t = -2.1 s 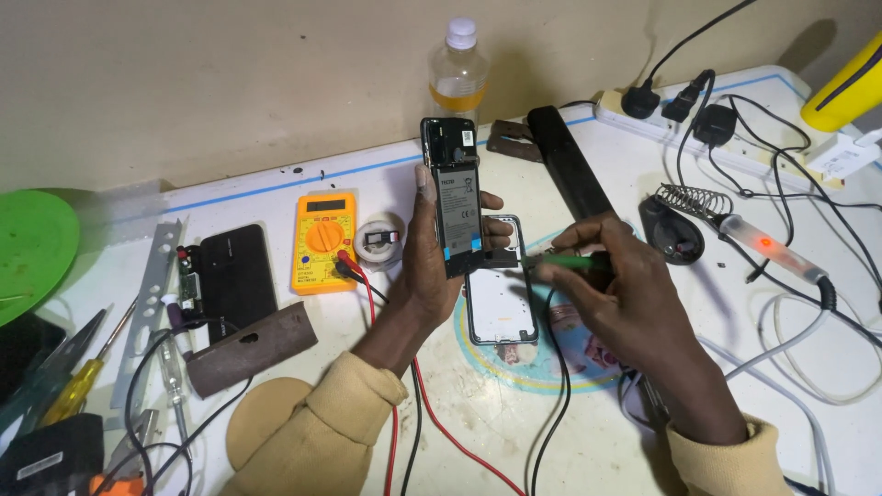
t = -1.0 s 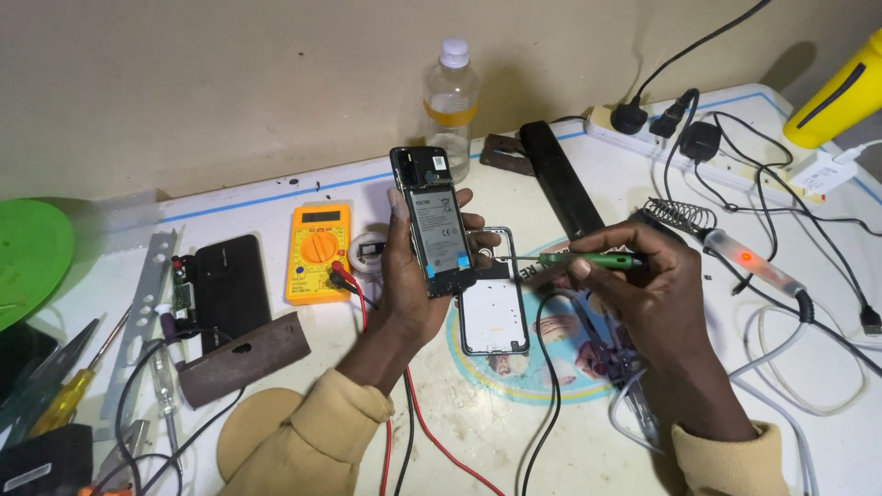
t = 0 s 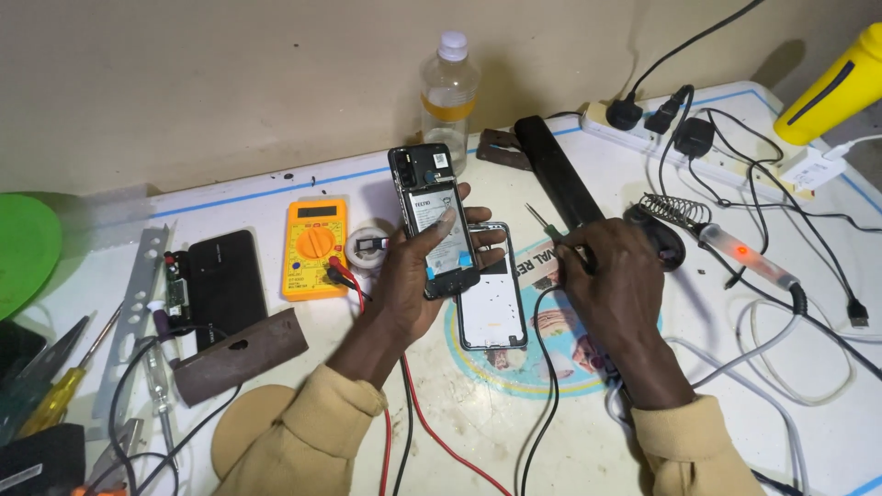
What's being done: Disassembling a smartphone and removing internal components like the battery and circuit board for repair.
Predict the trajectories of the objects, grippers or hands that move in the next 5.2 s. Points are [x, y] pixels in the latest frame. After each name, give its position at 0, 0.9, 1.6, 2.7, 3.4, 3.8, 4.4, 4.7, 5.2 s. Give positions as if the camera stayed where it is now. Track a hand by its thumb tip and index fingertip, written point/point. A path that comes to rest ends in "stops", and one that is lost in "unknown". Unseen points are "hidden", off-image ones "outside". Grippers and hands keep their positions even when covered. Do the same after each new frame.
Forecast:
opened smartphone with exposed battery: [434, 220] [447, 218] [445, 212] [444, 214] [438, 205] [448, 210] [441, 204] stops
green-handled screwdriver: [555, 236] [547, 228] [547, 228] [547, 228] [547, 228] [558, 234] [523, 245] [487, 271] [485, 268]
small black plastic phone cover piece: [452, 282] [471, 278] [477, 272] [478, 273] [473, 263] [468, 271] [451, 268] stops
left hand: [452, 216]/[467, 191] [463, 212]/[471, 199] [477, 226]/[468, 182] [477, 220]/[468, 183] [463, 201]/[470, 185] [422, 185]/[471, 181] [398, 179]/[465, 181] stops
right hand: [564, 253]/[569, 248] [559, 265]/[571, 267] [540, 254]/[542, 246] [528, 265]/[543, 260] [530, 256]/[542, 235] [576, 262]/[588, 243] [567, 252]/[552, 236] [506, 283]/[511, 271] [505, 285]/[505, 276]

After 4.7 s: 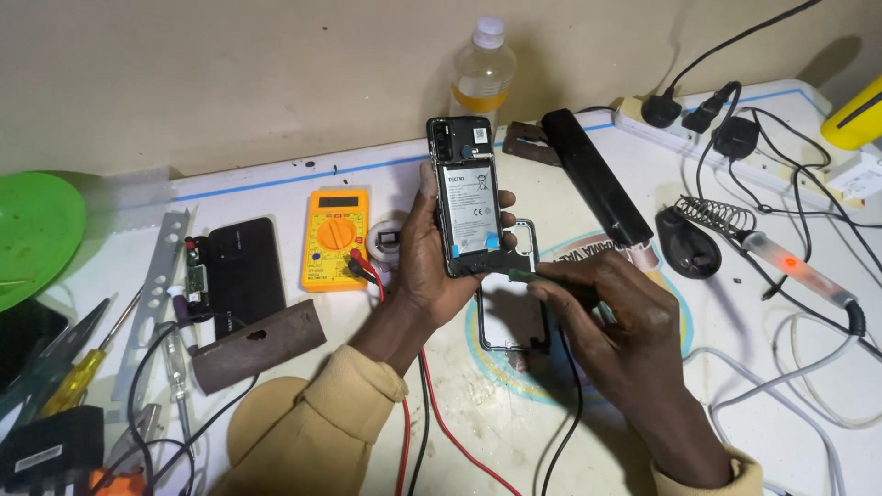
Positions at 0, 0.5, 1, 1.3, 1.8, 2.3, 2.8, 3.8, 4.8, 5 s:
opened smartphone with exposed battery: [466, 197] [469, 198] [475, 199] [478, 200] [481, 201] [486, 201] [487, 201] [460, 195] stops
green-handled screwdriver: [537, 280] [534, 277] [538, 281] [542, 280] [556, 281] [562, 280] [567, 281] [568, 289] [542, 276] [541, 263]
left hand: [422, 170]/[492, 173] [428, 172]/[495, 175] [442, 173]/[504, 180] [445, 177]/[502, 179] [450, 178]/[503, 177] [455, 180]/[508, 182] [456, 183]/[509, 182] [422, 172]/[480, 160] [431, 176]/[487, 166] [427, 176]/[485, 167]
right hand: [537, 286]/[543, 273] [536, 288]/[536, 279] [556, 281]/[540, 281] [555, 281]/[546, 287] [534, 294]/[551, 263] [549, 290]/[552, 269] [558, 285]/[558, 276] [562, 297]/[568, 285] [546, 283]/[541, 272] [553, 273]/[553, 259]

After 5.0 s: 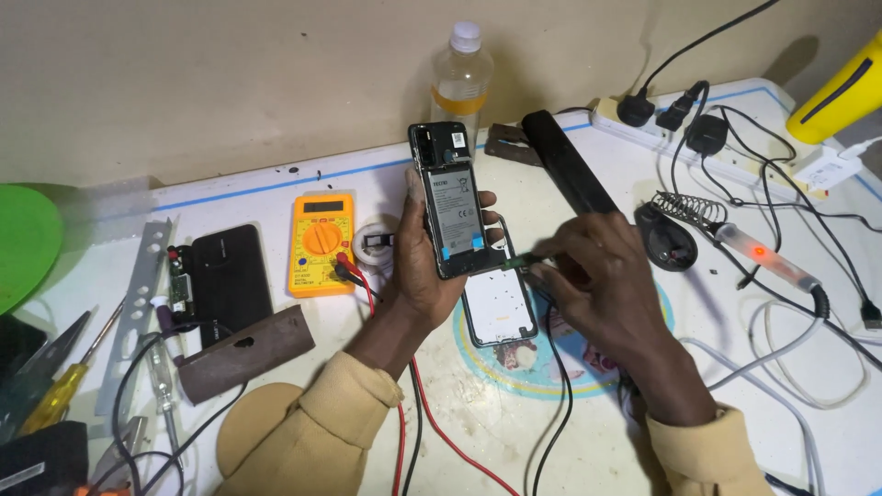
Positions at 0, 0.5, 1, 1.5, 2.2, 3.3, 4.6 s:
opened smartphone with exposed battery: [449, 200] [455, 201] [481, 205] [504, 209] [462, 192] [505, 297] [530, 294]
green-handled screwdriver: [524, 260] [528, 256] hidden hidden [581, 266] stops
small black plastic phone cover piece: [464, 263] [471, 266] [486, 276] [497, 286] [483, 310] hidden hidden
small green circuit board: hidden hidden hidden hidden [475, 258] [555, 236] [573, 230]
left hand: [411, 179]/[467, 168] [412, 179]/[473, 165] [440, 179]/[508, 182] [472, 181]/[530, 195] [418, 160]/[489, 162] [525, 259]/[590, 305] [554, 298]/[581, 275]
right hand: [536, 270]/[536, 257] [556, 286]/[551, 279] [504, 280]/[504, 268] [505, 290]/[513, 275] [495, 309]/[504, 299] [573, 249]/[565, 256] [586, 253]/[606, 277]

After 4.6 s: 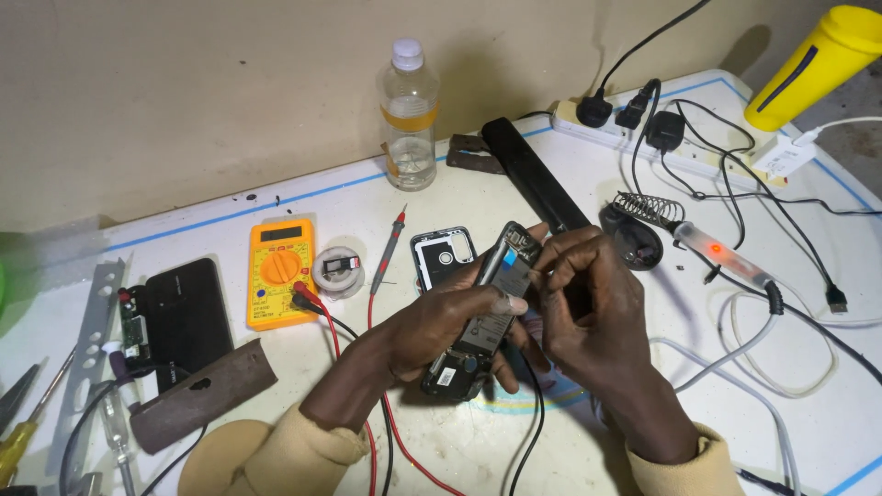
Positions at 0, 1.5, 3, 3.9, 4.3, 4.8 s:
opened smartphone with exposed battery: [482, 311] [402, 288] [432, 277] stops
small green circuit board: [524, 241] [514, 267] [512, 307] [512, 353] [490, 333] [491, 302]
left hand: [507, 313]/[539, 285] [436, 253]/[417, 211] [500, 306]/[504, 305] [499, 329]/[495, 345] [481, 320]/[466, 341] [479, 317]/[481, 307]
right hand: [538, 263]/[558, 287] [518, 270]/[525, 255] [523, 330]/[530, 301] [524, 301]/[516, 341] [504, 326]/[507, 331] [471, 306]/[469, 292]

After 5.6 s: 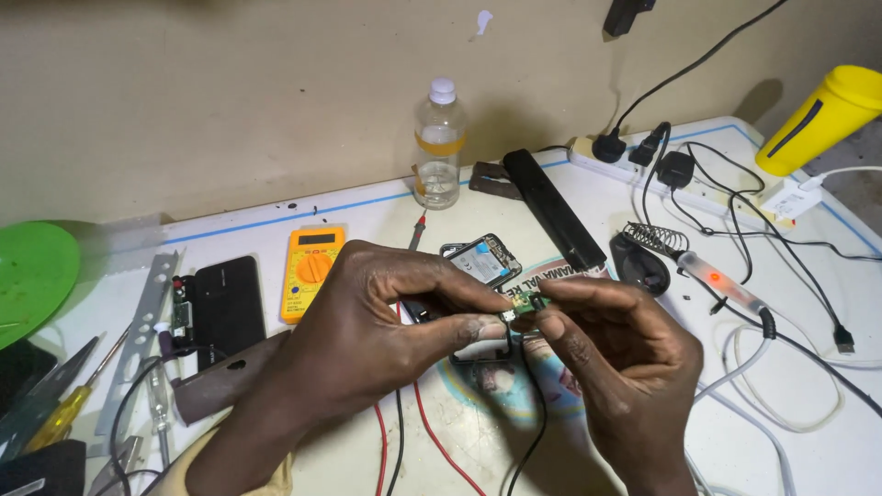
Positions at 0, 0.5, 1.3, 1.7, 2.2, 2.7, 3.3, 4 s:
small green circuit board: [524, 307] [545, 317] [492, 287] [534, 306] [565, 327] [588, 360] [596, 370] [598, 374]
left hand: [505, 326]/[510, 307] [523, 319]/[528, 302] [472, 278]/[475, 281] [492, 318]/[494, 289] [530, 325]/[550, 293] [559, 340]/[543, 319] [556, 331]/[552, 317] [559, 337]/[562, 325]
right hand: [544, 323]/[555, 289] [557, 334]/[581, 322] [507, 295]/[507, 288] [539, 309]/[557, 286] [592, 332]/[586, 322] [605, 371]/[627, 335] [609, 376]/[635, 343] [610, 378]/[632, 345]

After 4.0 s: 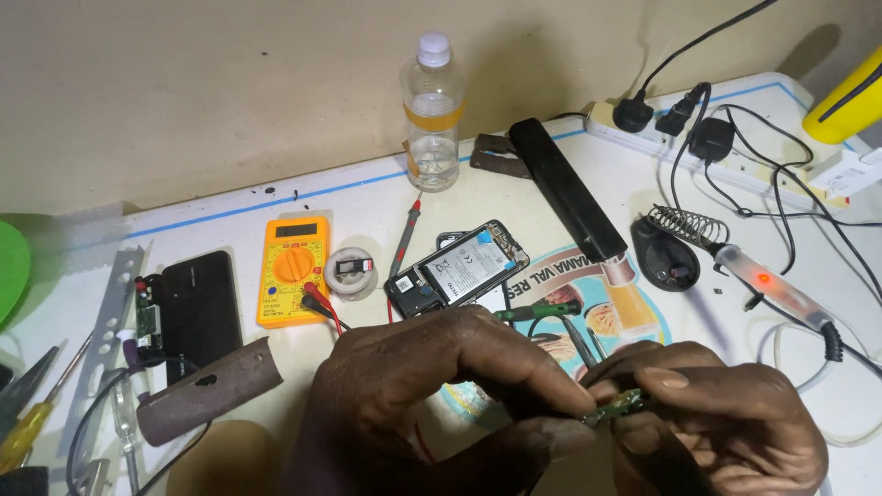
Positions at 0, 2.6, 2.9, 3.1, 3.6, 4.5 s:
small green circuit board: [615, 408] [506, 426] stops
curved brown sheet with a hole: [209, 390] [280, 313] [625, 341] [634, 326] [636, 309] [625, 316]
soldering iron with red indicator light: [762, 278] hidden outside outside [738, 431] [788, 391]
left hand: [571, 427]/[575, 396] [253, 347]/[270, 327] [599, 340]/[628, 322] [621, 315]/[640, 290] [611, 306]/[628, 308] [554, 299]/[644, 304]

